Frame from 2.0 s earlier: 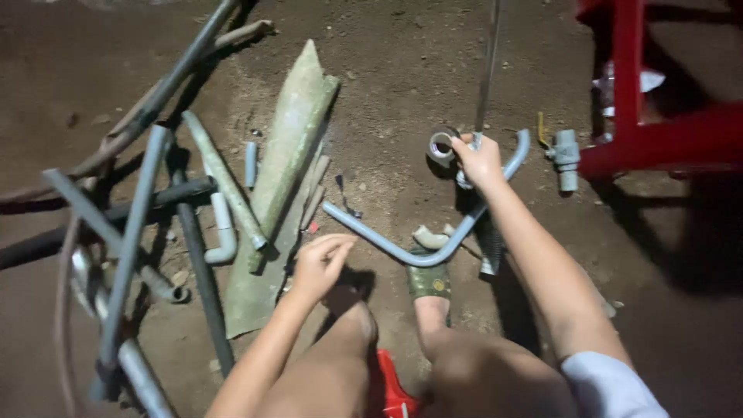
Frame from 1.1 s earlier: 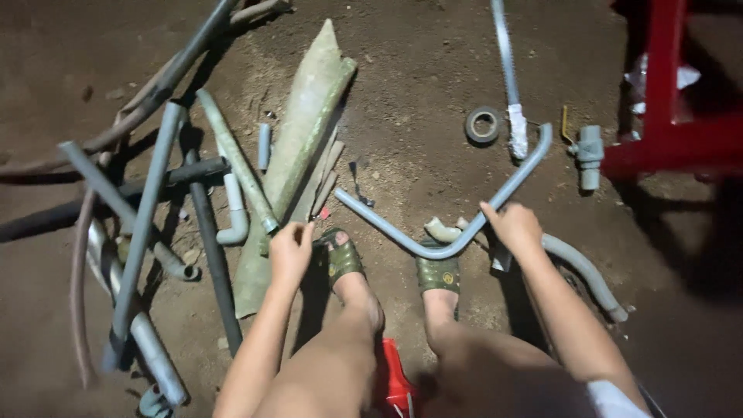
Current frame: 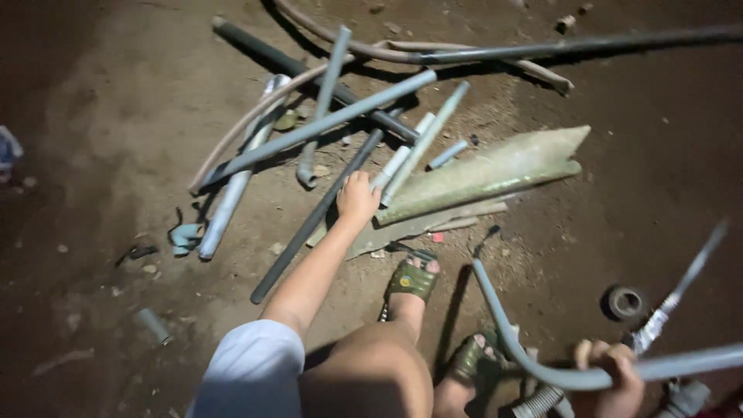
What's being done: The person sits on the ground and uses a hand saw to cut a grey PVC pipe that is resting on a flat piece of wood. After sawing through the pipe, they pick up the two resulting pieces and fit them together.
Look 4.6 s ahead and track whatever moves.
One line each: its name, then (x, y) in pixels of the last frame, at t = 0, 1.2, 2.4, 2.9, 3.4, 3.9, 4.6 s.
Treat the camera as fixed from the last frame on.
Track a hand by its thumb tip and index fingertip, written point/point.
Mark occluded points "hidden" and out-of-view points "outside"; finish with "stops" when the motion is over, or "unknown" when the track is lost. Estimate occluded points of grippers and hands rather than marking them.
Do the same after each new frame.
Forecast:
bent grey PVC pipe: (598, 379) (606, 369) hidden (516, 275) (392, 130) (389, 134) (388, 117)
slim black pipe: (319, 215) (333, 199) (286, 207) (305, 224) stops
left hand: (376, 188)/(368, 178) (340, 207)/(323, 220) (272, 209)/(263, 194) (399, 265)/(416, 246) (338, 182)/(332, 171) (404, 179)/(398, 162) (402, 177)/(405, 193)
right hand: (623, 362)/(609, 367) (612, 342)/(592, 342) unknown

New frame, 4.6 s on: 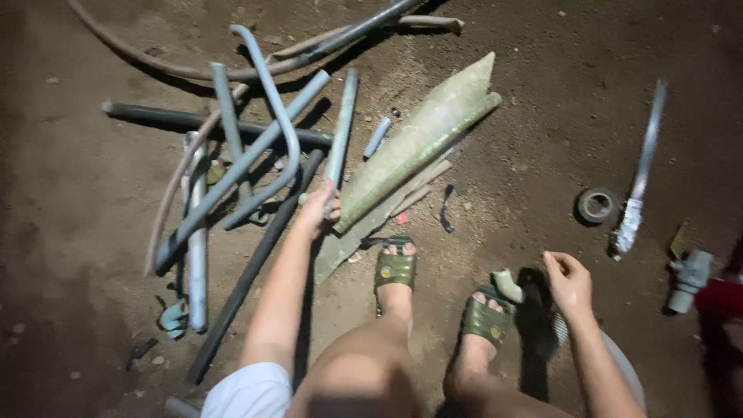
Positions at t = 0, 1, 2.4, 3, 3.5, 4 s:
bent grey PVC pipe: (288, 130) (288, 130) (225, 135) (285, 116) stops
pale green pipe: (341, 137) (356, 128) stops
left hand: (329, 179)/(339, 192) (340, 189)/(328, 183) (242, 183)/(244, 179) (255, 205)/(257, 212) (262, 205)/(260, 201) (261, 211)/(263, 202)
right hand: (548, 258)/(548, 259) (555, 258)/(554, 263) (551, 265)/(550, 272) (543, 261)/(546, 264) (532, 300)/(541, 280) (545, 313)/(559, 304)

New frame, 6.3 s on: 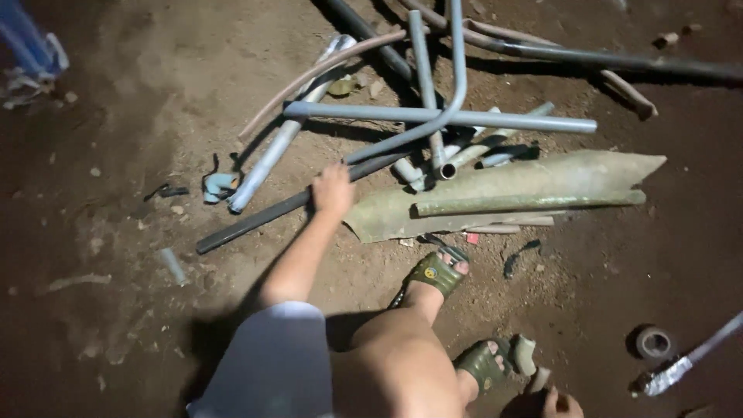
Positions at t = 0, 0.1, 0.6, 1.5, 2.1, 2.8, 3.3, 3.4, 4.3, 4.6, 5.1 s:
hacksaw blade with wrapped handle: (708, 347) (708, 347) (708, 347) (738, 333) (729, 345) outside (632, 204) (605, 191) (580, 181) (573, 192) (568, 197)
olive green pipe: (529, 202) (529, 202) (534, 203) (535, 191) (514, 189) (478, 206) (481, 204) (478, 202) (468, 204) stops
slim black pipe: (302, 200) (305, 200) (349, 196) stops
left hand: (353, 184)/(345, 166) (346, 189)/(340, 168) (437, 221)/(449, 215) (501, 206)/(510, 184) (500, 204)/(506, 182) (492, 217)/(491, 188) (492, 216)/(499, 190) (492, 214)/(499, 188) (479, 215)/(484, 190) (478, 217)/(483, 190) (524, 214)/(538, 187)

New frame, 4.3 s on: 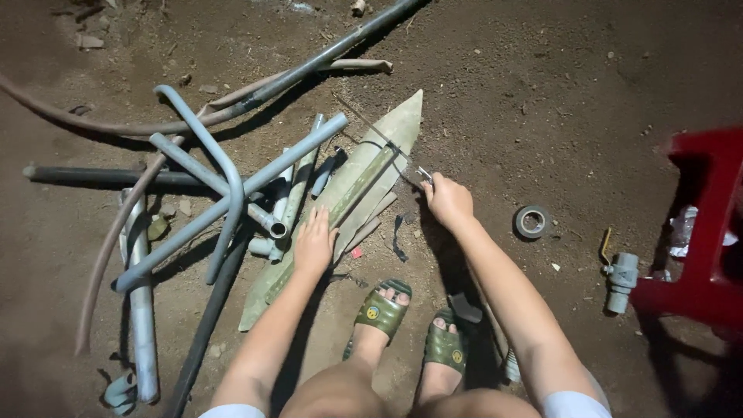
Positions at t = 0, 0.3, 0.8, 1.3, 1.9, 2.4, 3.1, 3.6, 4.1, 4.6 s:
hacksaw blade with wrapped handle: (391, 144) (393, 155) (394, 159) (395, 156) (400, 152) (389, 147) (409, 174) (395, 162) (427, 199) (391, 162)
left hand: (338, 229)/(326, 207) (337, 232)/(324, 209) (370, 200)/(362, 174) (370, 194)/(366, 167) (370, 193)/(362, 169) (371, 195)/(359, 169) stops
right hand: (426, 185)/(434, 188) (422, 203)/(432, 207) (423, 204)/(433, 211) (424, 204)/(434, 211) (421, 197)/(427, 206) (416, 194)/(425, 202) (433, 227)/(442, 233) (418, 202)/(427, 207) (459, 243)/(471, 249) (425, 198)/(435, 201)

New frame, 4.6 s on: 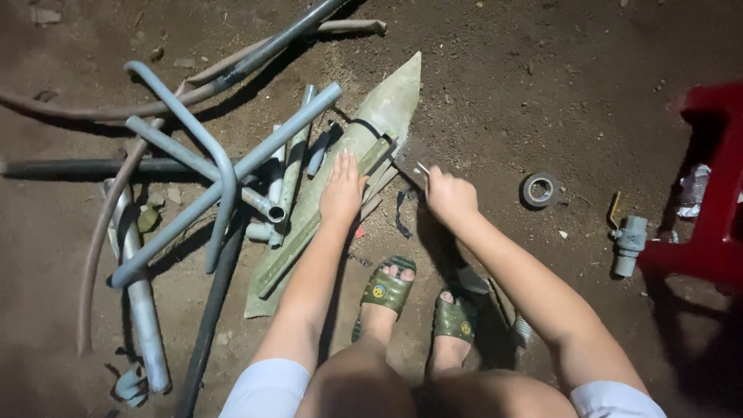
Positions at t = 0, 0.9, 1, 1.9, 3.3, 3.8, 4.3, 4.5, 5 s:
hacksaw blade with wrapped handle: (389, 144) (422, 169) (425, 173) (418, 169) (407, 157) (405, 165) (401, 169) (413, 165) (401, 166)
olive green pipe: (325, 216) (327, 217) (326, 217) (325, 218) hidden hidden hidden (382, 228) (368, 219)
right hand: (427, 181)/(437, 183) (458, 216)/(469, 218) (462, 220)/(476, 223) (455, 211)/(467, 215) (434, 204)/(442, 198) (432, 206)/(438, 205) (432, 206)/(438, 204) (444, 205)/(450, 207) (440, 205)/(452, 206)

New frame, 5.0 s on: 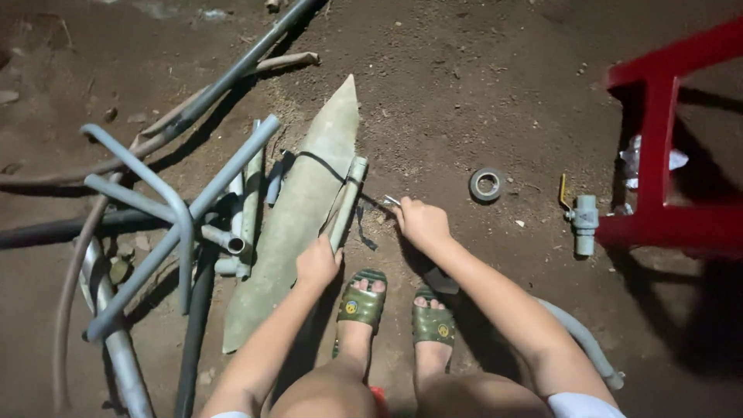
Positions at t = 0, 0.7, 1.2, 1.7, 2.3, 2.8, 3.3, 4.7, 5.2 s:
hacksaw blade with wrapped handle: (354, 180) (356, 163) (348, 159) (342, 156) (359, 172) (348, 163) (391, 194) (389, 190) (370, 175)
olive green pipe: (334, 236) (296, 228) (292, 225) (292, 233) (291, 238) stops
left hand: (341, 253)/(324, 248) (311, 233)/(287, 234) (315, 212)/(305, 187) (320, 205)/(311, 178) stops
right hand: (397, 211)/(409, 211) (392, 198)/(405, 198) (385, 197)/(397, 198) (378, 193)/(392, 195) (391, 208)/(404, 210) (387, 201)/(399, 202) (429, 232)/(443, 233) (428, 228)/(441, 228) (414, 210)/(423, 208)

